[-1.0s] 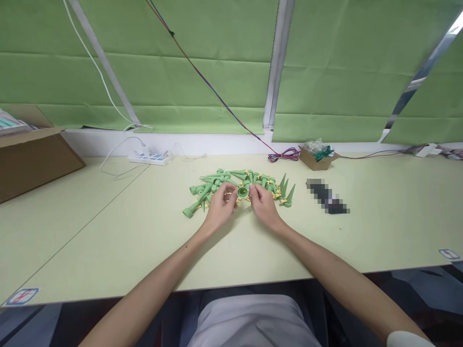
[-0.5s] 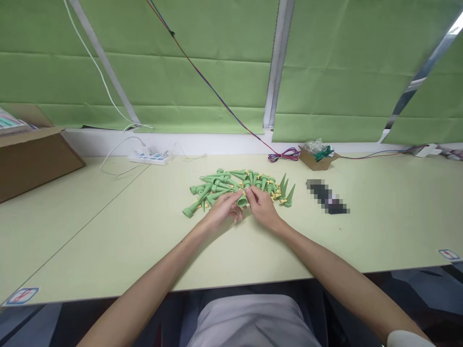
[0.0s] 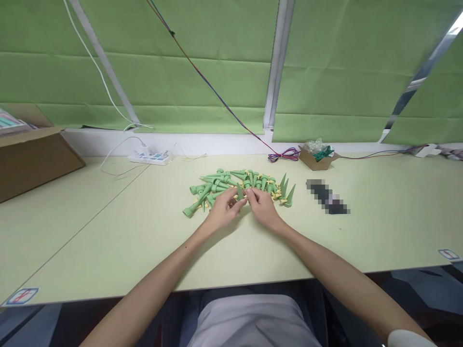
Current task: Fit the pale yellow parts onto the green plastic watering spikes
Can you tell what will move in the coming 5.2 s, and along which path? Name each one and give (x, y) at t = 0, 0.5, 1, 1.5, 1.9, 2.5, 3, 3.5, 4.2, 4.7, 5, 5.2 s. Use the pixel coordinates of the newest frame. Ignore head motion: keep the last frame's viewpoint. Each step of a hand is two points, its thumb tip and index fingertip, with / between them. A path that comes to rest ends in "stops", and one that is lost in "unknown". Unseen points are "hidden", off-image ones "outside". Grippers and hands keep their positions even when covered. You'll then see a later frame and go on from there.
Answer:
green plastic watering spike: (240, 193) (243, 190) (240, 197) (245, 203) (243, 196) (243, 196) (239, 203) (241, 196) (240, 190) (242, 194) stops
left hand: (248, 199)/(246, 200) (248, 196)/(244, 193) (243, 187)/(242, 205) (250, 197)/(241, 205) (251, 204)/(242, 200) (250, 206)/(243, 199) (234, 204)/(245, 204) (236, 188)/(234, 190) (249, 198)/(247, 198) (247, 200)/(248, 195) (244, 198)/(248, 194) (243, 198)/(248, 193)

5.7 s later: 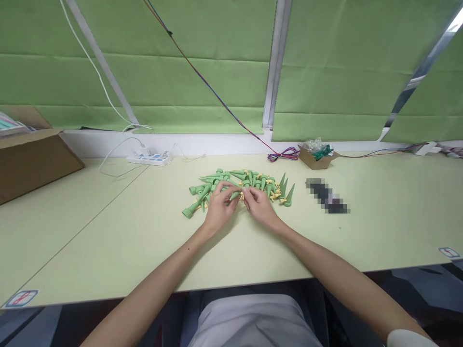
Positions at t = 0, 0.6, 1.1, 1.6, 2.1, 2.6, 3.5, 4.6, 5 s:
green plastic watering spike: (237, 195) (240, 201) (242, 200) (241, 194) (239, 192) (239, 198) (241, 190) (242, 194) (242, 203)
left hand: (239, 195)/(243, 191) (243, 188)/(243, 203) (248, 198)/(243, 197) (245, 199)/(246, 193) (233, 184)/(237, 198) (241, 188)/(242, 201) (246, 199)/(244, 196) (241, 189)/(239, 200) (247, 194)/(241, 206)

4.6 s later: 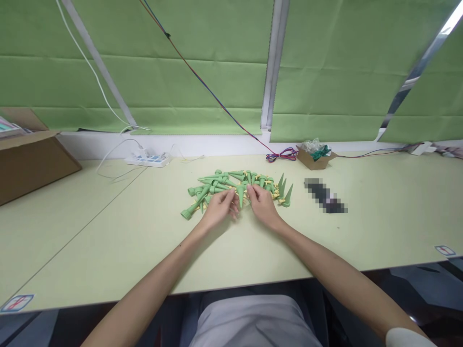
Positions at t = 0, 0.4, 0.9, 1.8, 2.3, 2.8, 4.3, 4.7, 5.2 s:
left hand: (240, 190)/(238, 201) (245, 195)/(240, 207) (243, 200)/(235, 205) (239, 188)/(240, 205) (246, 203)/(241, 201) (244, 196)/(237, 195) (239, 190)/(235, 198) (241, 191)/(241, 202) (243, 202)/(241, 204)

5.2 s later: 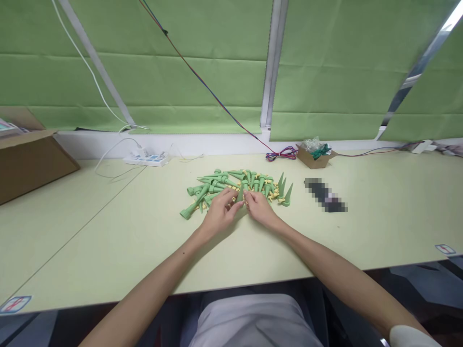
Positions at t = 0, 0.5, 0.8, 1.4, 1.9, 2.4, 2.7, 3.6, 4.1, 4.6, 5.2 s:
green plastic watering spike: (240, 195) (241, 192) (240, 194) (242, 207) (242, 205) (240, 207) (239, 209) (238, 213) (236, 209) (237, 214) (238, 216)
left hand: (243, 201)/(240, 204) (245, 198)/(240, 190) (240, 188)/(237, 200) (246, 195)/(238, 208) (245, 197)/(234, 208) (244, 193)/(241, 205) (244, 195)/(247, 197) (246, 200)/(248, 202) (246, 197)/(245, 196) (248, 208)/(243, 200) (247, 212)/(243, 205)

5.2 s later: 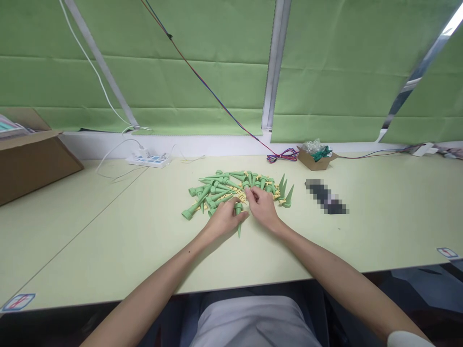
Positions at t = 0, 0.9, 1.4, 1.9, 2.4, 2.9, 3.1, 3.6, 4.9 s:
green plastic watering spike: (239, 217) (238, 217) (238, 217) (238, 217) (238, 217) (238, 217) (238, 217) (238, 217) (234, 207)
left hand: (248, 213)/(244, 206) (227, 198)/(232, 198) (229, 206)/(229, 210) unknown
right hand: (246, 188)/(254, 202) (246, 197)/(239, 197) (244, 200)/(238, 199) (243, 201)/(239, 201) (243, 195)/(239, 188) (243, 192)/(238, 195) (242, 193)/(240, 196) (244, 191)/(244, 195) (245, 190)/(245, 192)

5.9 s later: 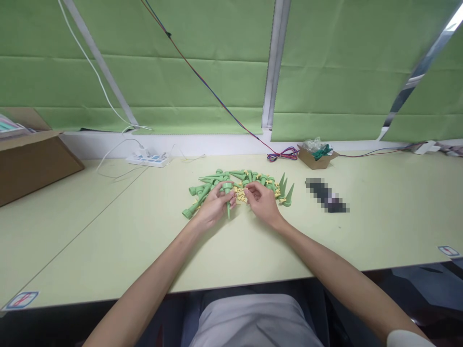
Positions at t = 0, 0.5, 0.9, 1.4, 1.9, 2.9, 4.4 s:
right hand: (245, 190)/(244, 191) (243, 191)/(243, 193) (243, 193)/(241, 195) (242, 193)/(241, 194) (242, 191)/(242, 197) (243, 191)/(246, 199) (243, 189)/(248, 204)

